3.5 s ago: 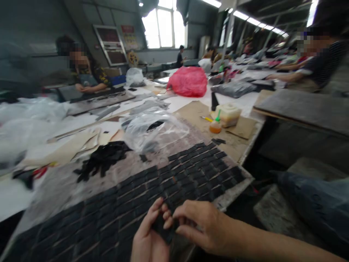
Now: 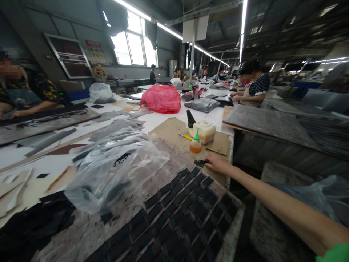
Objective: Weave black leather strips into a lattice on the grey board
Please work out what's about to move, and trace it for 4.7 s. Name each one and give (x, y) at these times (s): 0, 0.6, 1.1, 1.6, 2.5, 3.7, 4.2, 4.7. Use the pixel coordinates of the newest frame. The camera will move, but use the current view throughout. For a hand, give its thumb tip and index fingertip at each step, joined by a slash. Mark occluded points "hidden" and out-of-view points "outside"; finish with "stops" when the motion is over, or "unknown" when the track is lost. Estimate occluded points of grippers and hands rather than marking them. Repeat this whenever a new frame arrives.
black leather strip: (201, 162) (206, 164) outside outside hidden hidden hidden hidden
right hand: (206, 164)/(205, 163) (209, 166)/(210, 171) outside unknown

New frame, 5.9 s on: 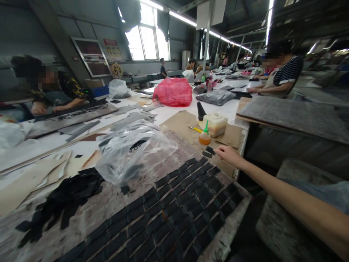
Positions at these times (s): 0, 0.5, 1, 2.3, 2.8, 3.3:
small stack of black leather strips: hidden hidden (142, 261) outside outside outside
black leather strip: hidden hidden (152, 245) outside outside outside
right hand: (214, 149)/(218, 156) (192, 191)/(192, 193) (152, 256)/(139, 248) outside (55, 216)/(60, 197) outside

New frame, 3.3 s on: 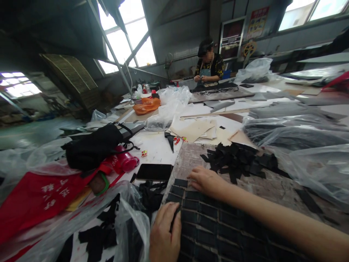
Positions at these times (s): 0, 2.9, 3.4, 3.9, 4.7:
clear plastic bag of strips: (316, 167) hidden outside outside outside
handful of black leather strips: hidden hidden outside outside (344, 196)

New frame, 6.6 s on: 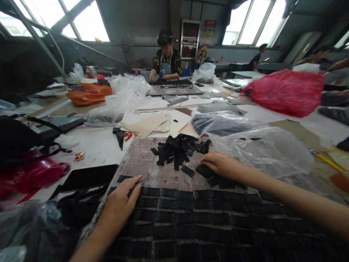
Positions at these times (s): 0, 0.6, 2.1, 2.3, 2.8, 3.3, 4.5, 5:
handful of black leather strips: (215, 175) (222, 170) stops
black leather strip: (188, 170) (175, 173) (179, 173) (157, 176) (157, 180) (152, 181) (139, 182) (156, 180)
black leather strip: hidden hidden hidden hidden hidden hidden (228, 159) (168, 179)
left hand: (140, 184)/(142, 178) (116, 189)/(123, 181) (133, 180)/(139, 172) (134, 181)/(141, 175) (134, 182)/(140, 176) (134, 182)/(140, 176) (163, 181)/(167, 174) (154, 182)/(158, 175)
right hand: (202, 163)/(200, 165) (179, 176)/(175, 173) (184, 175)/(183, 175) (164, 176)/(162, 176) (161, 181)/(161, 181) (156, 184)/(155, 179) (232, 156)/(230, 158) (177, 177)/(174, 180)

